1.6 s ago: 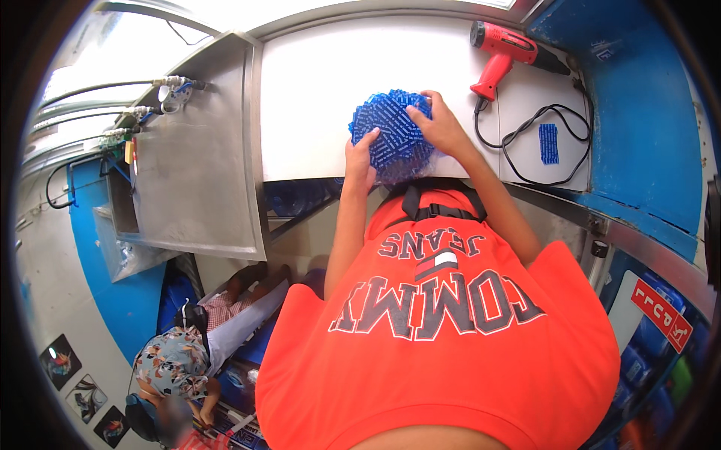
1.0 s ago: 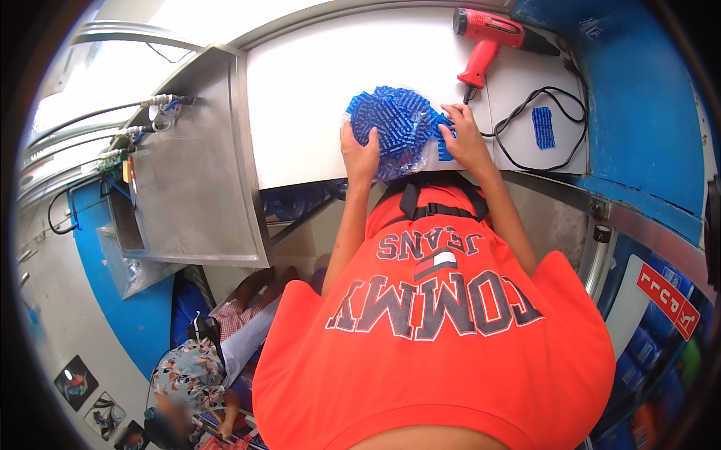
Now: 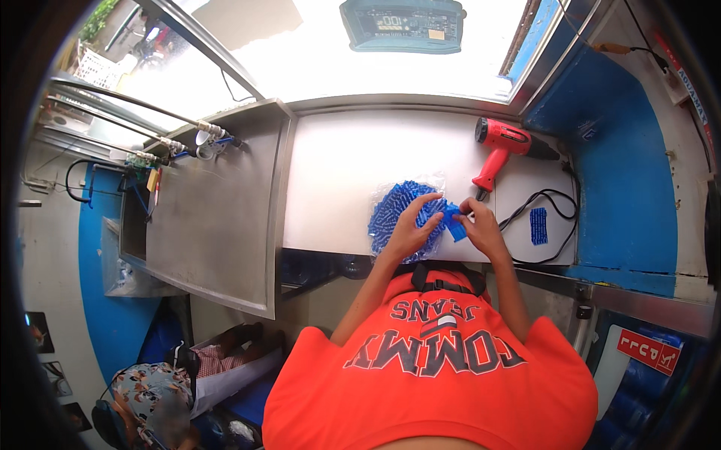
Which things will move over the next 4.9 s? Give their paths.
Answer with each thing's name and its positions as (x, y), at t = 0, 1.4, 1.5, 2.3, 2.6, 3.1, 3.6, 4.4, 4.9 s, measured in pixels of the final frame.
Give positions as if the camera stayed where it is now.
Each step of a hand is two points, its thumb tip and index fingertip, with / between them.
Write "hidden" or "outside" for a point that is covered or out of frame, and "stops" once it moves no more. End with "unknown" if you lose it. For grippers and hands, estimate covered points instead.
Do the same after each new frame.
stack of blue printed plastic seals: (453, 222) (428, 189) (428, 190) (407, 191) (409, 198) (424, 216) (428, 223) (458, 209) (447, 219)
left hand: (438, 216)/(434, 196) (413, 202)/(412, 189) (412, 202)/(412, 189) (404, 206)/(406, 198) (403, 210)/(402, 203) (425, 225)/(417, 214) (435, 229)/(427, 219) (412, 238)/(406, 209) (397, 220)/(398, 216)
right hand: (457, 217)/(463, 212) (444, 185)/(444, 181) (443, 186)/(443, 182) (415, 211)/(411, 191) (427, 201)/(435, 185) (434, 216)/(431, 216) (436, 218)/(435, 215) (463, 209)/(464, 193) (452, 216)/(454, 186)

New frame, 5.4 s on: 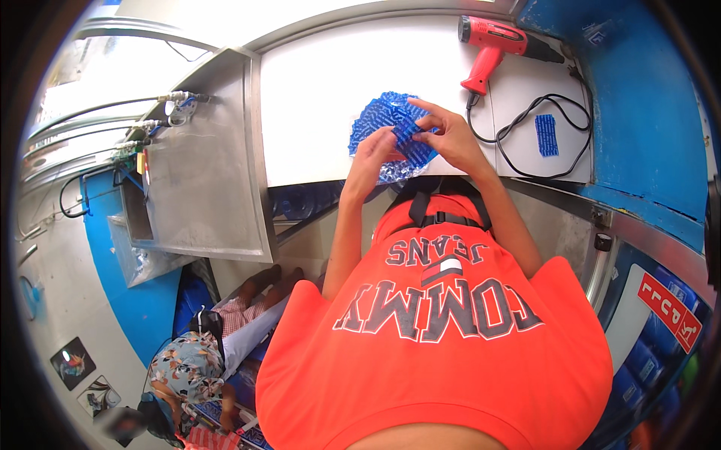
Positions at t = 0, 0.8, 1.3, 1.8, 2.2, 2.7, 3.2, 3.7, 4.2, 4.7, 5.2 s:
stack of blue printed plastic seals: (416, 137) (454, 116) (436, 117) (414, 127) (439, 108) (437, 116) (421, 146) (412, 117) (408, 123) stops
left hand: (398, 136)/(402, 130) (381, 133)/(366, 120) (361, 128)/(357, 120) (400, 139)/(410, 133) (378, 143)/(361, 136) (368, 140)/(363, 136) (395, 144)/(411, 137) (373, 126)/(388, 117) (397, 123)/(410, 121) (405, 132)/(401, 121) (411, 134)/(414, 125)
right hand: (420, 140)/(410, 100) (461, 111)/(459, 114) (444, 115)/(441, 117) (416, 119)/(414, 114) (447, 105)/(441, 97) (444, 111)/(440, 108) (415, 140)/(412, 138) (416, 108)/(411, 102) (414, 116)/(416, 111) stops

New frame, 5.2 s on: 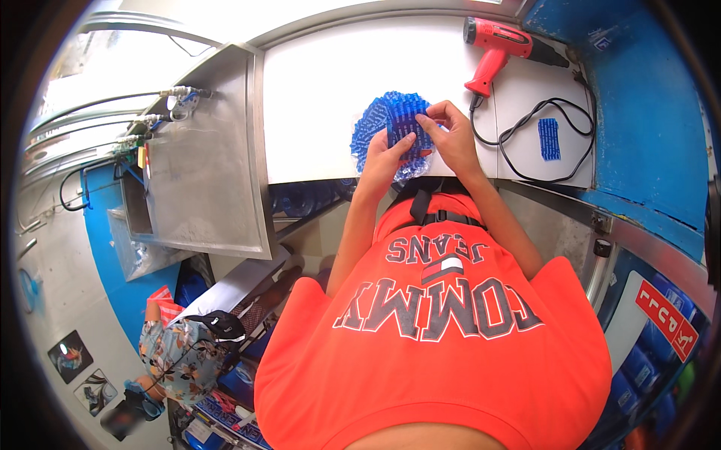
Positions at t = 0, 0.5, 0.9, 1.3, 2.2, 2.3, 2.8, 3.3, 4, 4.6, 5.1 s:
stack of blue printed plastic seals: (407, 126) (401, 122) (400, 129) (403, 124) (406, 142) (408, 143) (410, 157) (412, 177) (337, 147) (380, 126) (382, 141)
left hand: (413, 134)/(416, 125) (409, 134)/(414, 128) (400, 130)/(409, 125) (382, 121)/(408, 129) (408, 134)/(417, 134) (411, 136)/(418, 136) (418, 151)/(426, 149) (419, 158)/(428, 164) (329, 129)/(347, 129) (374, 104)/(385, 111) (357, 110)/(402, 133)
right hand: (417, 116)/(423, 112) (418, 112)/(419, 110) (412, 122)/(414, 118) (415, 113)/(414, 112) (419, 141)/(420, 131) (423, 139)/(421, 122) (419, 146)/(415, 137) (415, 151)/(412, 149) (392, 134)/(389, 128) (397, 117)/(382, 104) (393, 120)/(371, 104)

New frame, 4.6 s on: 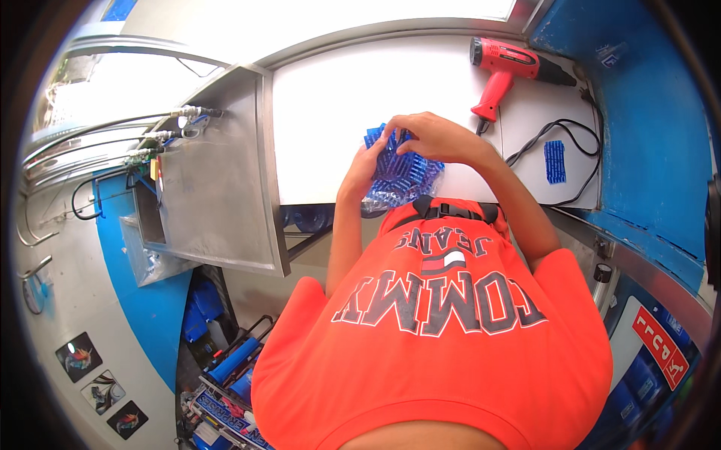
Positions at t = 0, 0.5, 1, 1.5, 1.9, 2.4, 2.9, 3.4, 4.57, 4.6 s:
stack of blue printed plastic seals: (386, 154) (389, 170) (393, 190) (392, 198) (388, 190) (387, 188) (380, 194) (354, 180) stops
left hand: (380, 131)/(392, 136) (364, 139)/(408, 160) (366, 156)/(411, 190) (354, 160)/(404, 167) (395, 185)/(406, 180) (395, 179)/(406, 177) (388, 185)/(401, 183) (352, 167)/(369, 164) (341, 169)/(356, 157) (341, 169)/(356, 158)
right hand: (403, 147)/(388, 133) (399, 149)/(378, 133) (398, 164)/(389, 157) (396, 190)/(386, 182) (395, 178)/(390, 160) (395, 170)/(394, 155) (417, 113)/(415, 109) (422, 106)/(424, 101) (399, 168)/(393, 158) (395, 169)/(390, 157)

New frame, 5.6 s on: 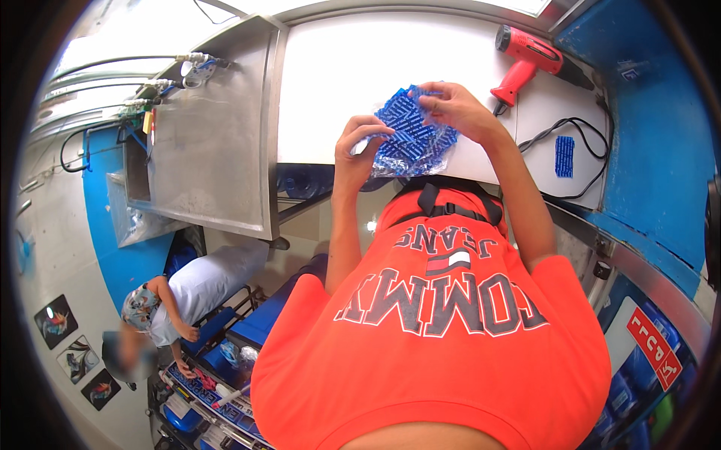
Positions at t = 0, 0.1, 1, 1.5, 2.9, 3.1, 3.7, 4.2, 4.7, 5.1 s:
stack of blue printed plastic seals: (360, 145) (373, 146) (374, 136) (390, 139) (386, 143) (390, 145) (395, 129) (396, 140) (391, 144) (391, 144)
left hand: (385, 139)/(390, 130) (387, 145)/(398, 133) (369, 116)/(388, 113) (392, 124)/(406, 123) (400, 137)/(406, 130) (400, 135)/(408, 131) (400, 126)/(413, 128) (369, 113)/(406, 115) (403, 130)/(409, 129) (404, 133)/(411, 133)
right hand: (418, 100)/(412, 97) (405, 118)/(397, 115) (412, 124)/(408, 118) (395, 118)/(397, 105) (401, 128)/(399, 125) (404, 122)/(400, 116) (418, 97)/(414, 92) (406, 124)/(402, 117) (409, 130)/(409, 123) (415, 129)/(411, 121)

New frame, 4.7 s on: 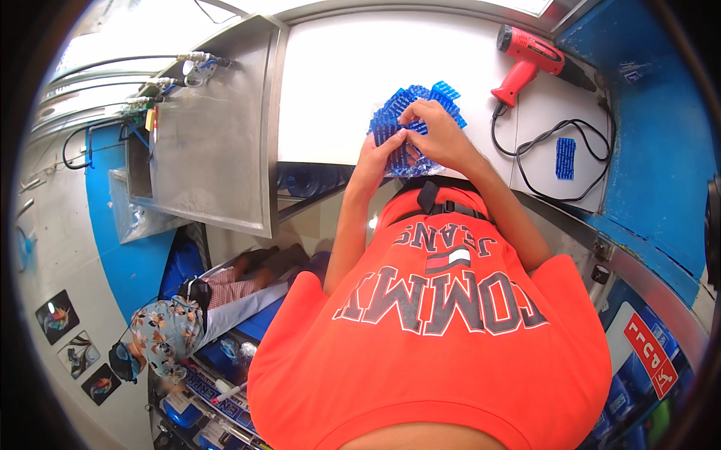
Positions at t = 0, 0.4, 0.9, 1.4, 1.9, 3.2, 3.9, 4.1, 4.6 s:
stack of blue printed plastic seals: (390, 144) (390, 144) (392, 148) (362, 145) (358, 127) (404, 136) (399, 137) (392, 137) (378, 136)
left hand: (401, 131)/(408, 130) (402, 134)/(410, 133) (403, 135)/(414, 142) (367, 133)/(383, 142) (362, 117)/(376, 120) (385, 92)/(427, 112) (377, 92)/(419, 115) (381, 97)/(410, 117) (364, 109)/(395, 121)
right hand: (407, 131)/(407, 124) (413, 129)/(410, 122) (412, 135)/(408, 127) (405, 129)/(406, 114) (407, 128)/(404, 110) (412, 117)/(394, 115) (408, 133)/(399, 121) (407, 152)/(401, 148) (392, 105)/(388, 95)

